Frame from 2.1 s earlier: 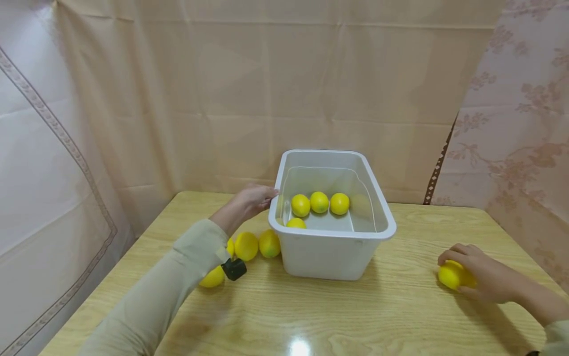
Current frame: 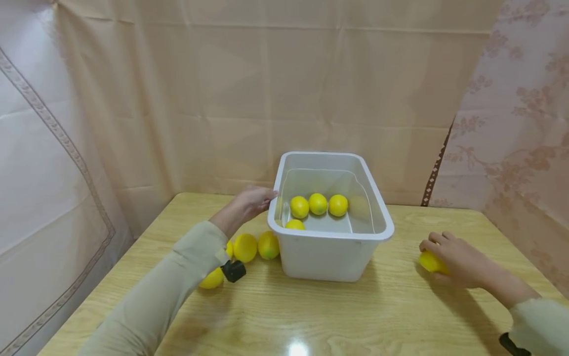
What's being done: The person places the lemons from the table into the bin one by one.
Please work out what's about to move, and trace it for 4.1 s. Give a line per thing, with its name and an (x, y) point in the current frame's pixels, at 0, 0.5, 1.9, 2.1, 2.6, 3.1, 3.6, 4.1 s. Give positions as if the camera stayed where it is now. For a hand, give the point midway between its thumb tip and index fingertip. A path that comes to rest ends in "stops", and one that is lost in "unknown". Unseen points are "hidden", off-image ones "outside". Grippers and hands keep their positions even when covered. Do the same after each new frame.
yellow lemon with greenish tip: (434, 262) (429, 247) (422, 224) (421, 221) (416, 214) (415, 202) (409, 192) (401, 180)
right hand: (427, 263) (420, 249) (413, 226) (412, 224) (409, 216) (407, 205) (401, 194) (394, 182)

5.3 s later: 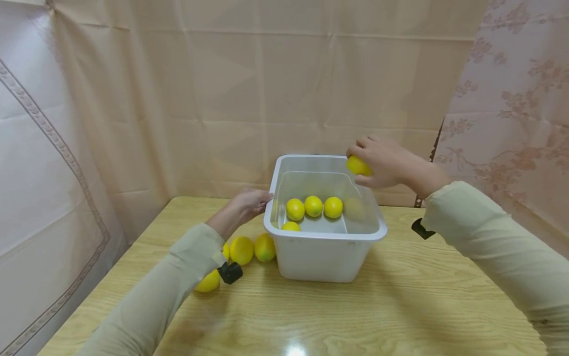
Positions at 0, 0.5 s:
yellow lemon with greenish tip: (360, 166) (338, 165)
right hand: (353, 169) (333, 168)

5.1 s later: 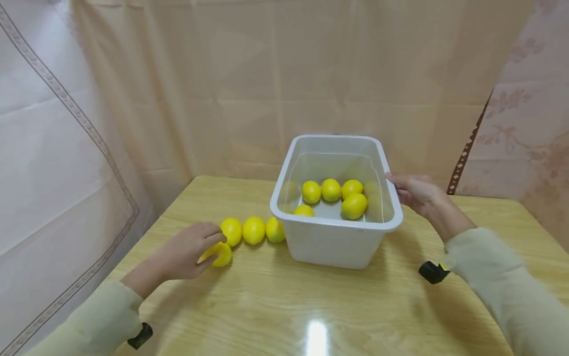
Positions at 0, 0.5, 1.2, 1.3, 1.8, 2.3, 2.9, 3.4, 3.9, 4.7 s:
yellow lemon: (218, 255) (217, 256) (219, 254) (219, 254) (219, 255) (216, 256) (214, 259) (215, 263) (219, 263) (230, 259)
left hand: (223, 249) (220, 253) (223, 255) (223, 255) (225, 256) (225, 257) (223, 259) (224, 263) (229, 265) (241, 261)

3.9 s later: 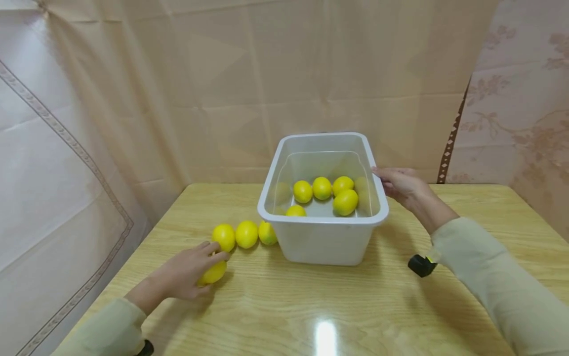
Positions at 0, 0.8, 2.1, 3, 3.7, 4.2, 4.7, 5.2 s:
yellow lemon: (212, 270) (223, 264) (230, 242) (236, 225) (235, 206) (243, 191) (250, 181) (258, 173)
left hand: (224, 270) (234, 266) (239, 247) (243, 231) (241, 212) (252, 197) (259, 187) (265, 181)

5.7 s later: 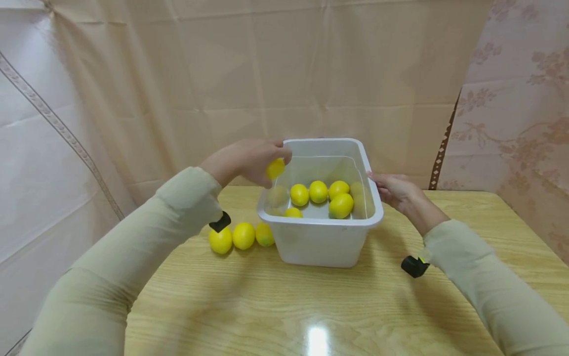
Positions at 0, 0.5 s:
yellow lemon: (274, 168) (294, 166)
left hand: (277, 176) (296, 172)

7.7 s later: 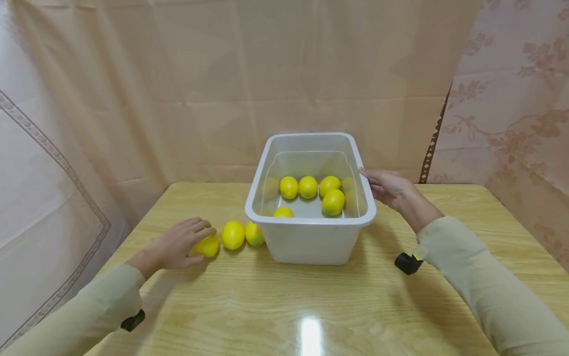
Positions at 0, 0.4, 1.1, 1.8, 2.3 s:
yellow lemon: (206, 245) (198, 251) (196, 252) stops
left hand: (212, 243) (210, 252) (203, 250) stops

